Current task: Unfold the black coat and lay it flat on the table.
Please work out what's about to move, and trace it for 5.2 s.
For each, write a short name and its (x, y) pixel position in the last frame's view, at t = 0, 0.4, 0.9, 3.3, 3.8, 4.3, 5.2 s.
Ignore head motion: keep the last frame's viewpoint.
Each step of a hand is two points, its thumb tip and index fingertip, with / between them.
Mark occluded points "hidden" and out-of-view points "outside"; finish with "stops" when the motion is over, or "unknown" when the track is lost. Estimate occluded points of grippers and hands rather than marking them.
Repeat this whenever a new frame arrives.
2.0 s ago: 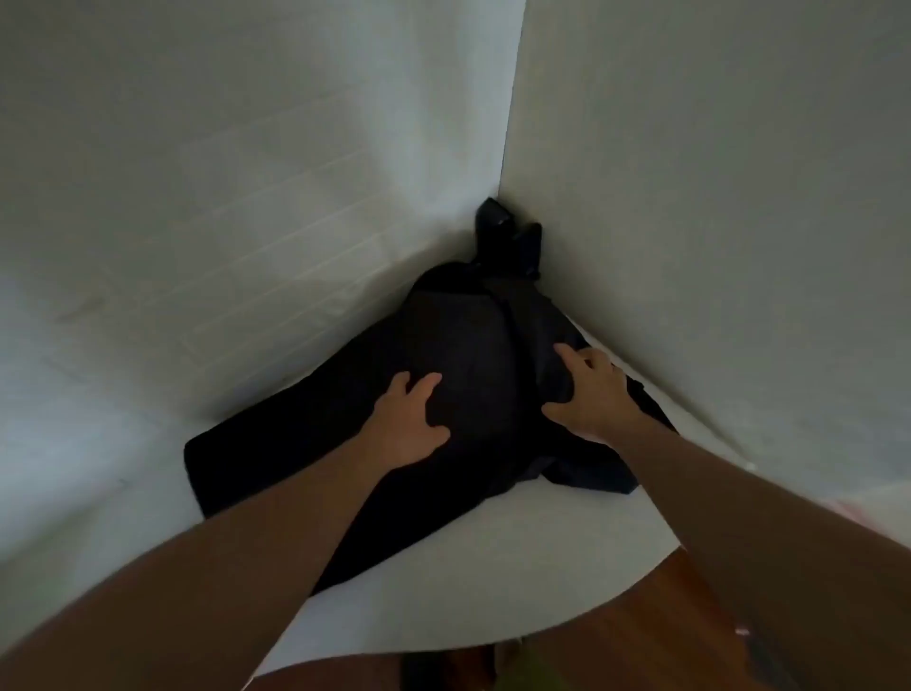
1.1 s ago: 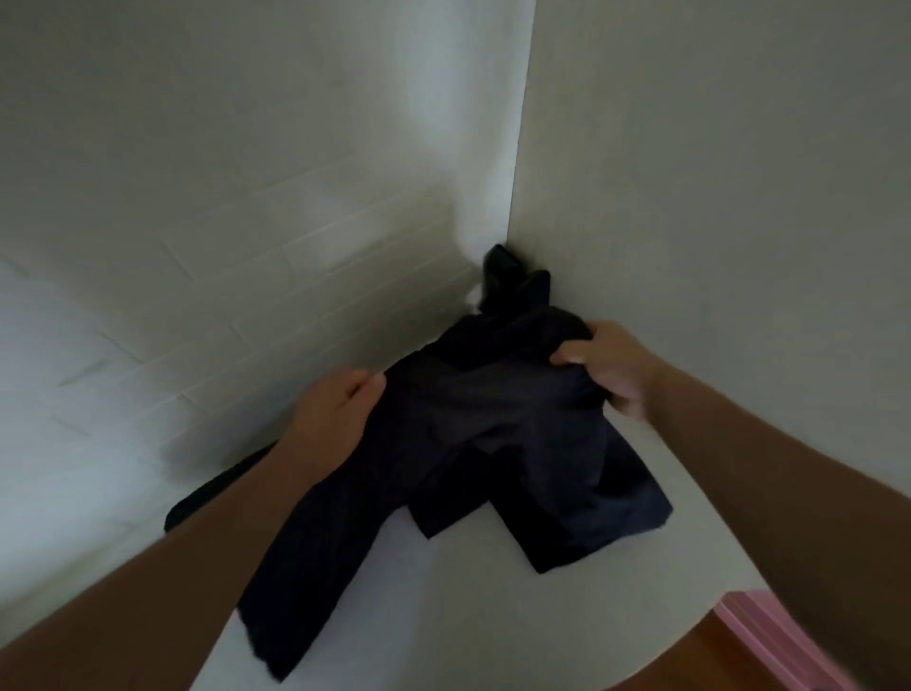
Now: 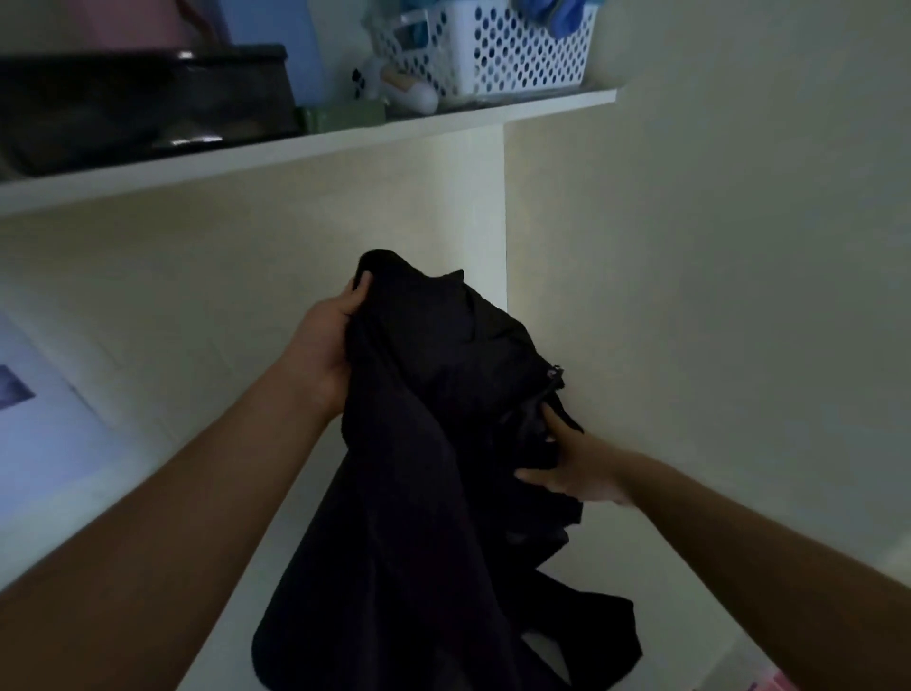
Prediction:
black hooded coat: (434, 492) (438, 467) (468, 489) (507, 458) (509, 446) (478, 552) (490, 593)
left hand: (386, 275)/(410, 269) (307, 239)/(385, 270) (361, 445)/(379, 401) (371, 422)/(372, 420) (248, 339)/(276, 329) (316, 360)/(317, 365) (380, 503)/(388, 472)
right hand: (508, 473)/(524, 396) (578, 342)/(537, 349) (517, 271)/(520, 270) unknown

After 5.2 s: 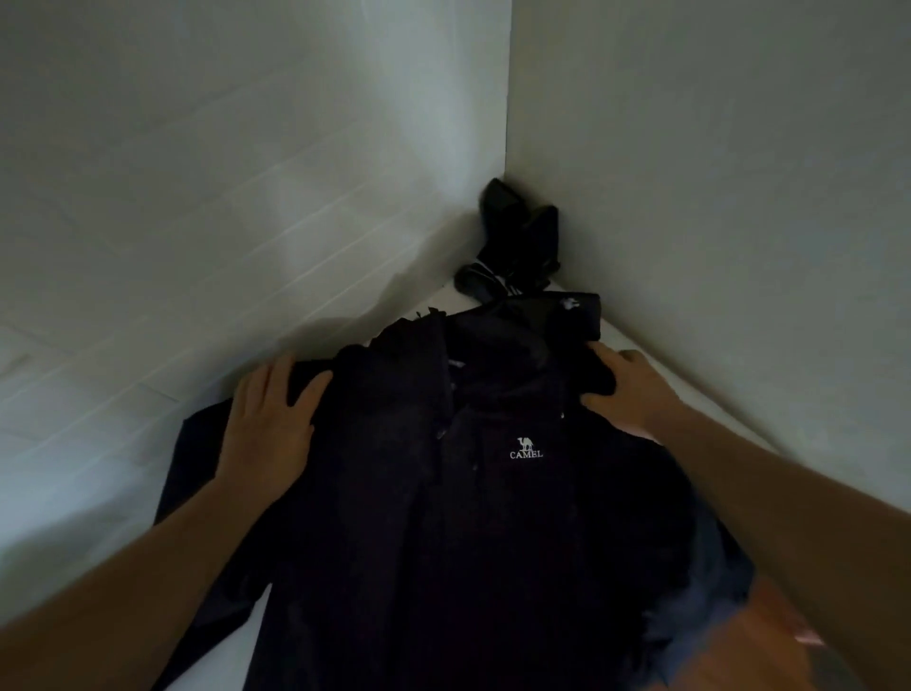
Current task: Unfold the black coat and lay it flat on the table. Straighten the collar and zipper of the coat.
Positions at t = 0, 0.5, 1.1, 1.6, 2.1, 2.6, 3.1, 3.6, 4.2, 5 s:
black hooded coat: (448, 534) (463, 531) (472, 535) (480, 516) (488, 482) (487, 473) (482, 484) (480, 483) (481, 496) (470, 500)
left hand: (302, 421)/(313, 377) (398, 503)/(385, 458) (387, 487)/(399, 473) (380, 448)/(363, 414) (441, 309)/(410, 309) (379, 308)/(384, 297) (410, 342)/(410, 345) (494, 371)/(484, 355) (429, 421)/(414, 379) (406, 398)/(405, 366)
right hand: (577, 397)/(593, 343) (697, 471)/(700, 471) (668, 434)/(686, 406) (585, 436)/(575, 392) (560, 311)/(566, 329) (582, 270)/(571, 244) (541, 303)/(496, 254) (494, 325)/(504, 309) (585, 311)/(567, 293) (464, 433)/(476, 434)

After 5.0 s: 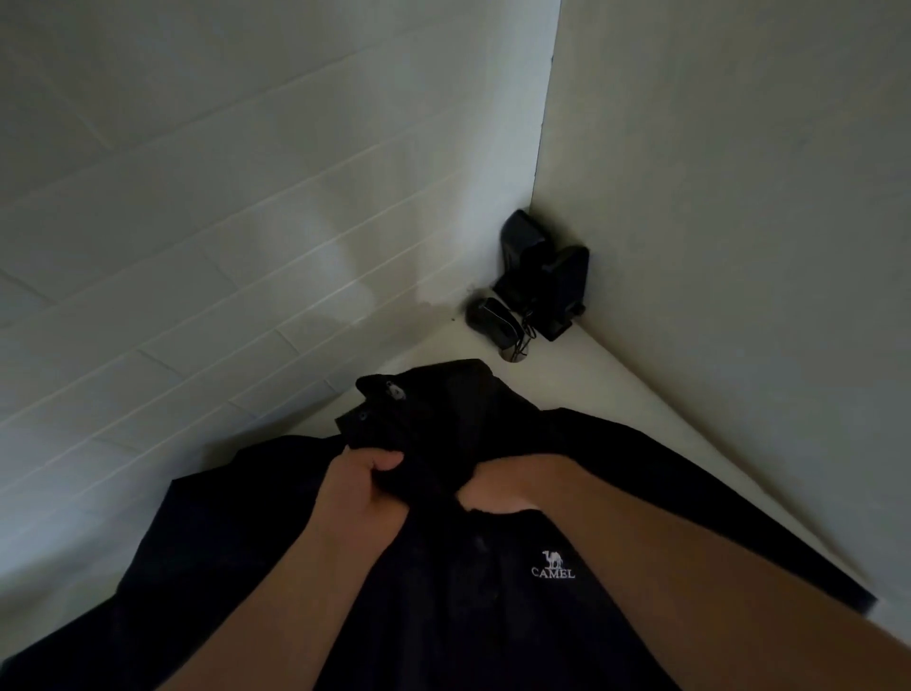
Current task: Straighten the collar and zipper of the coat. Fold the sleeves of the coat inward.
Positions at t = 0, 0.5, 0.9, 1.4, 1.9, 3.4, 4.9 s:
black hooded coat: (470, 598) (465, 600) (455, 608) (463, 615) (477, 606) (365, 661) (560, 607)
left hand: (403, 467)/(405, 422) (395, 418)/(417, 431) (419, 436)/(434, 442) (392, 425)/(407, 425) (446, 413)/(435, 407) (30, 637)/(22, 616) (822, 548)/(837, 549)
right hand: (467, 509)/(482, 515) (457, 452)/(430, 385) (430, 474)/(434, 479) (560, 421)/(577, 425) (511, 371)/(511, 374) (373, 571)/(376, 496) outside

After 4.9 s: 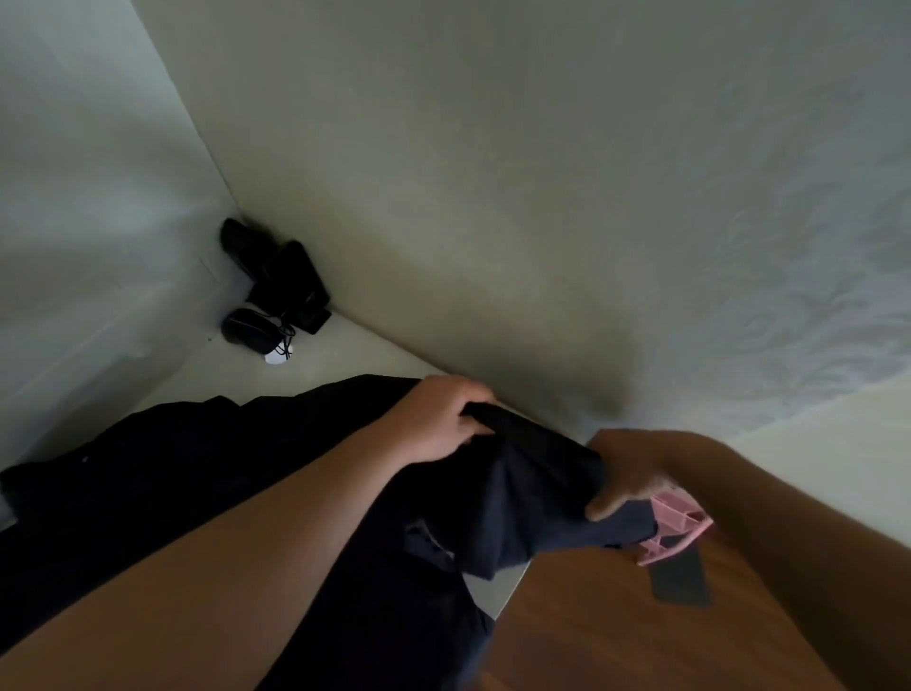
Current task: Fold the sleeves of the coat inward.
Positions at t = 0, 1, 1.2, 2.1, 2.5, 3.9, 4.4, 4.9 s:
black hooded coat: (299, 556) (224, 628) outside outside (185, 655) hidden outside outside
left hand: (488, 424)/(497, 421) (316, 498)/(301, 441) (304, 454)/(305, 429) outside outside unknown
right hand: (592, 520)/(591, 496) (699, 308)/(567, 250) (308, 359)/(138, 312) (330, 467)/(292, 450) (330, 437)/(332, 417) outside/(112, 663) outside outside

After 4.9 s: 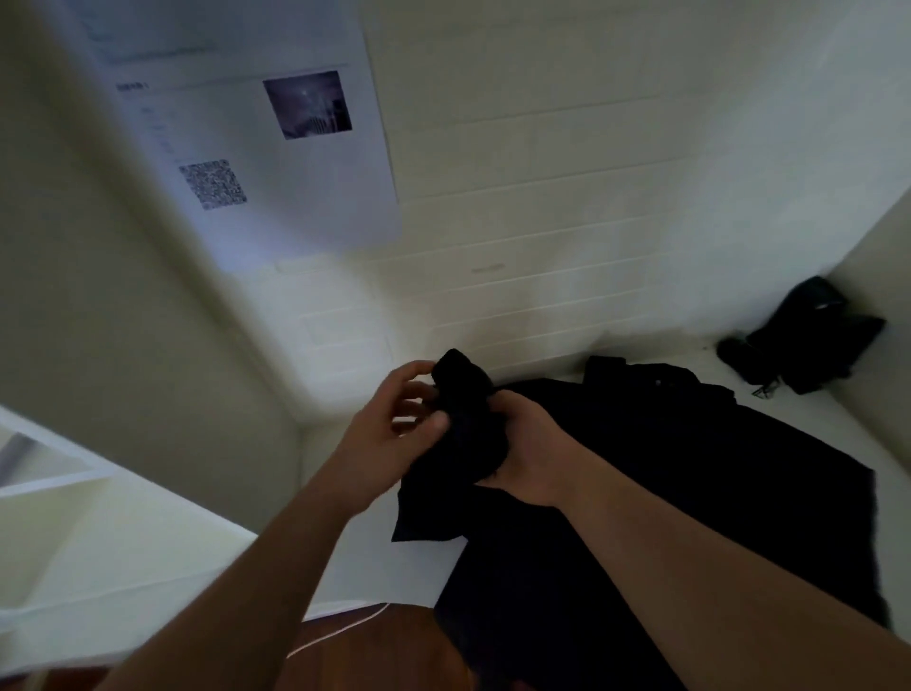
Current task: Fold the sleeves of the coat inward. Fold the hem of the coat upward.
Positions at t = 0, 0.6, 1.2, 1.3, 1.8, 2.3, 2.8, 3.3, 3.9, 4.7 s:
black hooded coat: (648, 513) (665, 522) (647, 523) (641, 517) (684, 549) (683, 550) (681, 540) (669, 525) (668, 551) (761, 548)
left hand: (446, 414)/(439, 368) (478, 374)/(498, 369) (497, 522)/(463, 414) (506, 541)/(471, 435) (551, 517)/(542, 473) (543, 553)/(536, 496) (681, 503)/(665, 461) (593, 470)/(584, 439) (577, 465)/(572, 442) (844, 510)/(908, 538)
right hand: (476, 406)/(455, 411) (489, 379)/(501, 375) (524, 298)/(514, 289) (562, 257)/(548, 258) outside/(904, 387) (881, 533)/(895, 511) (740, 535)/(727, 500) (766, 516)/(774, 477) (876, 593)/(894, 566) outside

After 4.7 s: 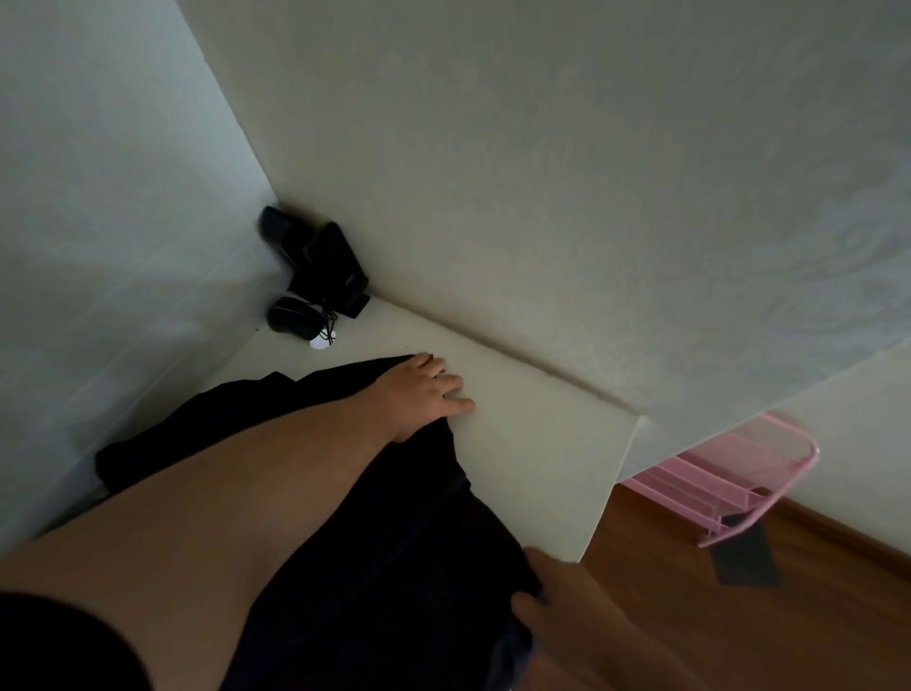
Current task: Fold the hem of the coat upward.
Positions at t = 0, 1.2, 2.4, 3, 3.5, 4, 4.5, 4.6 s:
black hooded coat: (349, 534) (273, 668) (242, 654) (259, 602) (256, 645) (258, 641) (233, 631) (229, 638)
left hand: (411, 416)/(461, 397) (251, 430)/(269, 424) (245, 505)/(251, 476) (395, 686)/(425, 629) (392, 682)/(422, 629) outside/(424, 628) (367, 680)/(393, 617) (361, 659)/(385, 608)
right hand: (515, 600)/(525, 595) outside outside outside outside outside outside outside

